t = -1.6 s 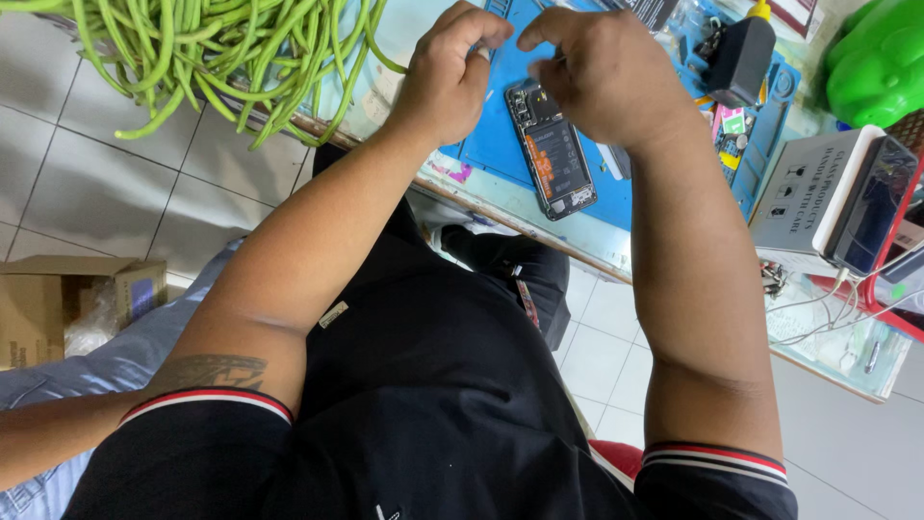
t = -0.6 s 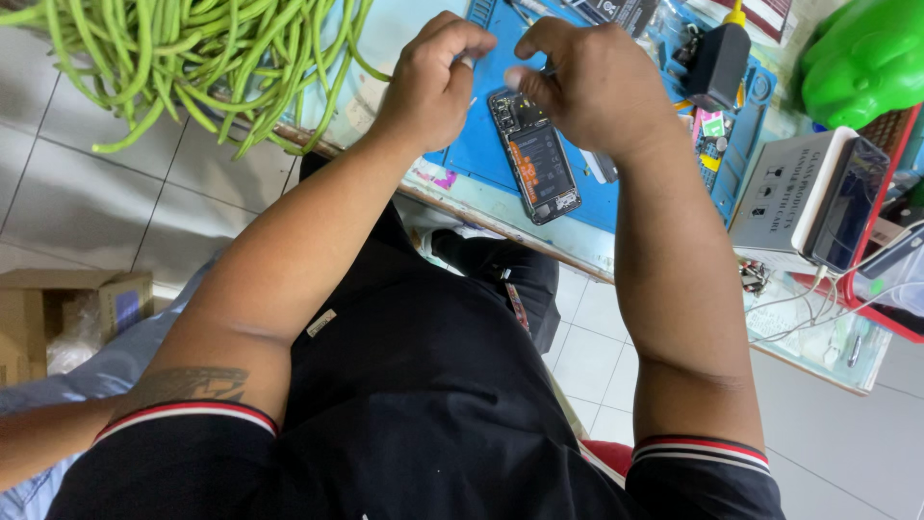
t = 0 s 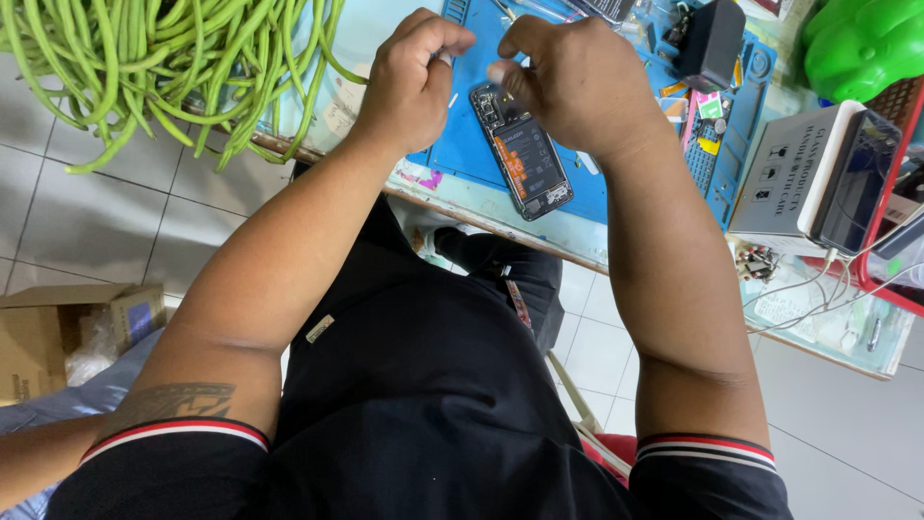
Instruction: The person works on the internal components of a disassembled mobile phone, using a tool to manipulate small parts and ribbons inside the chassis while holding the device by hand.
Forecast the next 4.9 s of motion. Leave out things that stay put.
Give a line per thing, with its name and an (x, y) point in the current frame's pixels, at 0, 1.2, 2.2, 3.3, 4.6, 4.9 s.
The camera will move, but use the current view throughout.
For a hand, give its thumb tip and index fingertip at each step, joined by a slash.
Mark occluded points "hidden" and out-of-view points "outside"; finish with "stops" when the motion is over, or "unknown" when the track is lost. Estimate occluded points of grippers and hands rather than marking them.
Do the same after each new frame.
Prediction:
opened phone chassis with battery: (521, 150) (521, 150) (521, 150) (553, 163) (527, 152) (520, 135)
screwdriver with red cap: hidden (509, 77) (563, 103) (669, 179) (680, 173) (680, 173)
left hand: (441, 51)/(466, 43) (439, 56)/(465, 49) (452, 72)/(473, 72) (488, 185)/(537, 59) (514, 151)/(523, 108) (502, 131)/(519, 89)
right hand: (504, 78)/(517, 56) (488, 92)/(508, 65) (549, 103)/(565, 101) (647, 190)/(656, 191) (545, 211)/(555, 193) (583, 187)/(574, 164)

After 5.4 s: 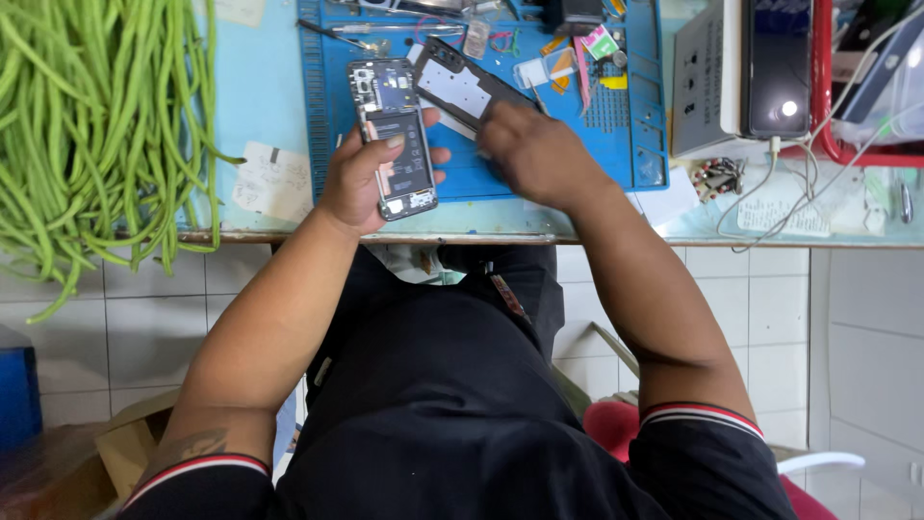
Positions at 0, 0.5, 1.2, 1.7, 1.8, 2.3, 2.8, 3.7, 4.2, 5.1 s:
opened phone chassis with battery: (393, 139) (460, 137) (452, 136) (537, 132) (553, 143) (555, 149) (561, 154) (557, 144) (565, 146) (570, 171)
screwdriver with red cap: (539, 101) (539, 101) (614, 129) hidden hidden hidden hidden hidden hidden hidden
black phone back cover: (469, 92) (529, 93) stops
left hand: (397, 141)/(411, 100) (464, 150)/(479, 114) (431, 107)/(461, 97) (533, 53)/(551, 112) (556, 55)/(568, 119) (594, 81)/(566, 131) (629, 90)/(570, 114) (588, 82)/(549, 134) (586, 89)/(550, 129) (644, 110)/(601, 125)
right hand: (495, 151)/(489, 142) (637, 312)/(635, 308) (597, 153)/(601, 156) (563, 149)/(580, 130) (581, 150)/(607, 121) (570, 146)/(592, 110) (570, 145)/(601, 97) (568, 143)/(606, 96) (580, 135)/(621, 98) (584, 132)/(612, 108)

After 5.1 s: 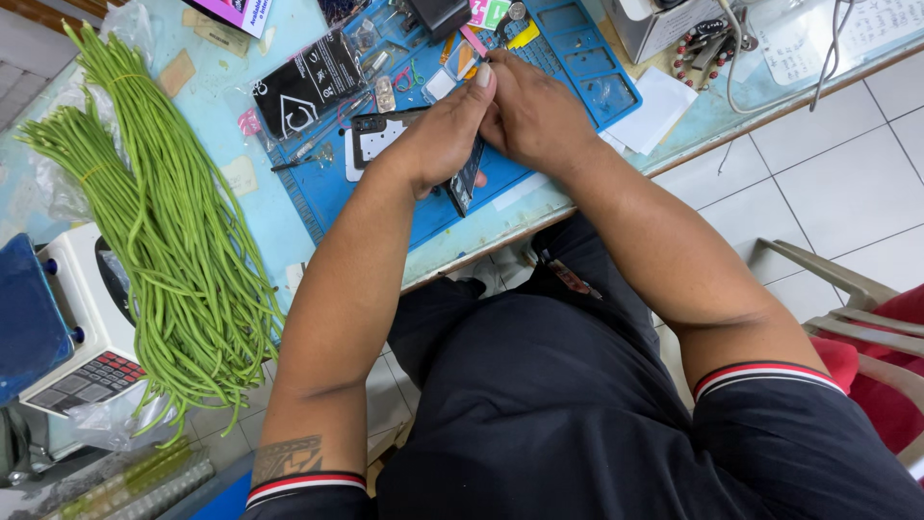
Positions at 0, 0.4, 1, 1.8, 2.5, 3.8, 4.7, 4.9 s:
opened phone chassis with battery: (469, 162) (435, 148) (300, 154) (281, 204) (332, 178) (339, 177) (406, 141) (409, 133)
screwdriver with red cap: hidden hidden hidden (521, 106) (491, 182) (450, 105) (491, 54) (492, 66)
black phone back cover: (387, 134) (387, 134) (367, 144) (314, 158) stops
left hand: (483, 71)/(502, 88) (415, 122)/(442, 96) (269, 166)/(284, 119) (255, 216)/(262, 168) (311, 192)/(313, 145) (320, 193)/(326, 139) (385, 148)/(390, 98) (386, 138)/(397, 90)
right hand: (480, 110)/(487, 73) (474, 126)/(477, 63) (422, 176)/(427, 159) (537, 144)/(550, 144) (511, 208)/(507, 208) (468, 143)/(470, 137) (516, 87)/(508, 77) (516, 94)/(511, 86)

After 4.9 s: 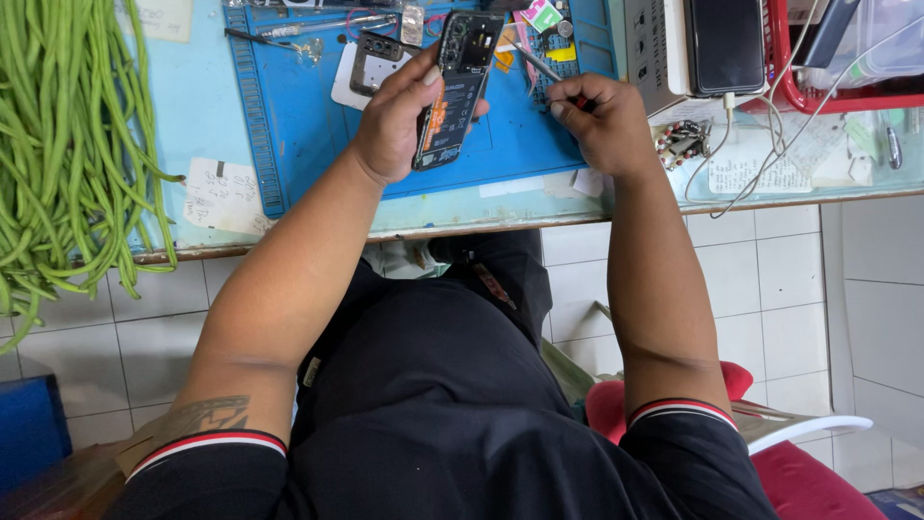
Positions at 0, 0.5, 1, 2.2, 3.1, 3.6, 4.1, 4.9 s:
opened phone chassis with battery: (456, 90) (434, 86) (424, 88) (428, 93) (430, 95) (435, 101) (437, 102) (443, 105)
screwdriver with red cap: (546, 71) (550, 69) (473, 81) (476, 82) (545, 90) (531, 141) (517, 152) (498, 103)
left hand: (434, 81)/(462, 39) (401, 74)/(442, 38) (388, 77)/(429, 46) (390, 75)/(439, 48) (392, 73)/(445, 51) (394, 76)/(450, 59) (398, 82)/(452, 63) (404, 92)/(456, 71)
right hand: (553, 107)/(553, 97) (551, 111)/(553, 102) (474, 123)/(475, 119) (485, 116)/(493, 115) (544, 124)/(549, 115) (549, 146)/(552, 124) (523, 146)/(542, 154) (504, 113)/(531, 125)

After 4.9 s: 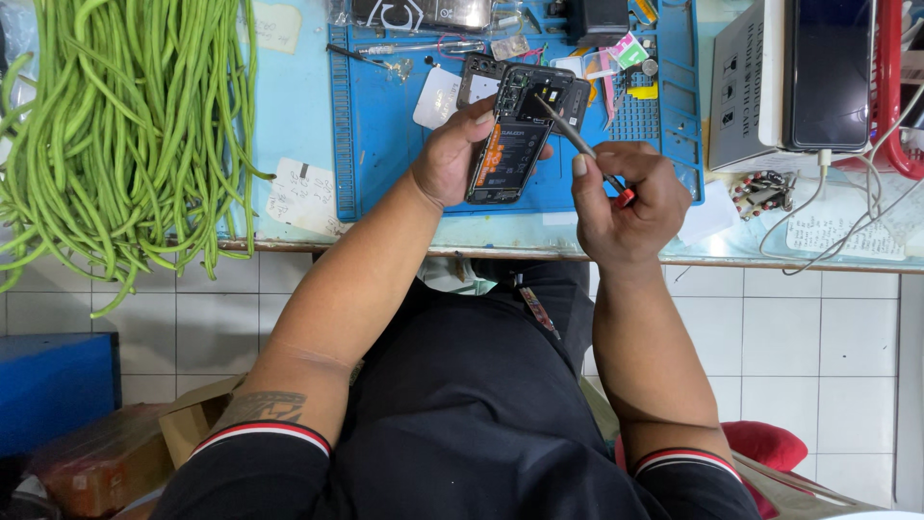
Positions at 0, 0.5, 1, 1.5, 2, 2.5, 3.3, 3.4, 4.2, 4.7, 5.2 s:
screwdriver with red cap: (577, 142) (564, 134) (565, 134) (565, 127) (571, 131) (559, 158) (597, 169) (597, 166) (601, 167) (613, 160) (594, 162)
left hand: (486, 118)/(536, 104) (489, 128)/(535, 106) (490, 131)/(535, 108) (492, 132)/(532, 104) (491, 133)/(531, 105) (491, 135)/(531, 103) (487, 112)/(522, 84) (488, 113)/(525, 85) (490, 116)/(529, 91) (488, 116)/(524, 94) (495, 123)/(530, 103)
right hand: (582, 152)/(607, 167) (564, 143)/(591, 157) (564, 141)/(594, 158) (581, 133)/(594, 137) (571, 141)/(590, 137) (564, 168)/(582, 169) (609, 179)/(623, 186) (607, 177)/(620, 185) (610, 177)/(622, 184) (623, 171)/(636, 178) (600, 178)/(612, 175)

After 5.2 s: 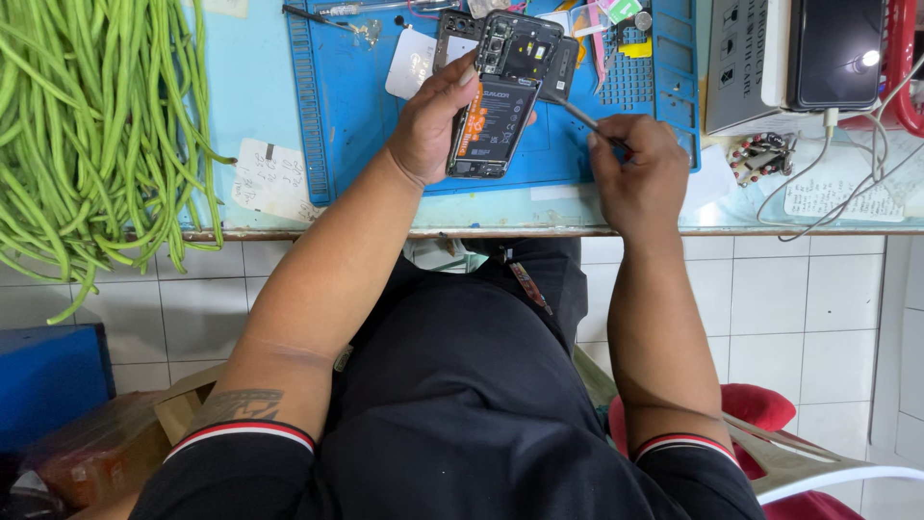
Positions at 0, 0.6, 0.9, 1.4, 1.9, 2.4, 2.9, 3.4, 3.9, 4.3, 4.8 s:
opened phone chassis with battery: (504, 95) (492, 93) (490, 96) (490, 99) (493, 108) (479, 86) (390, 61) (438, 104) (450, 114) (448, 115) (449, 122)
screwdriver with red cap: (586, 120) (560, 129) (545, 135) stops
pink plastic pry tool: (599, 48) (599, 48) (599, 48) (599, 48) (599, 48) (599, 48) (599, 48) (618, 35) (535, 158) (499, 162) (531, 127)
left hand: (475, 79)/(514, 54) (466, 61)/(520, 45) (471, 65)/(516, 42) (475, 64)/(514, 33) (488, 65)/(525, 59) (457, 56)/(506, 31) (329, 27)/outside (406, 85)/(456, 57) (410, 93)/(470, 63) (403, 95)/(464, 69) (396, 90)/(467, 71)
right hand: (593, 137)/(606, 134) (540, 79)/(534, 47) (532, 75)/(526, 38) (528, 75)/(511, 34) (517, 83)/(493, 19) (539, 113)/(550, 80) (615, 139)/(623, 123) (658, 48)/(664, 48) (577, 144)/(585, 140) (542, 154)/(557, 141) (526, 127)/(534, 119)

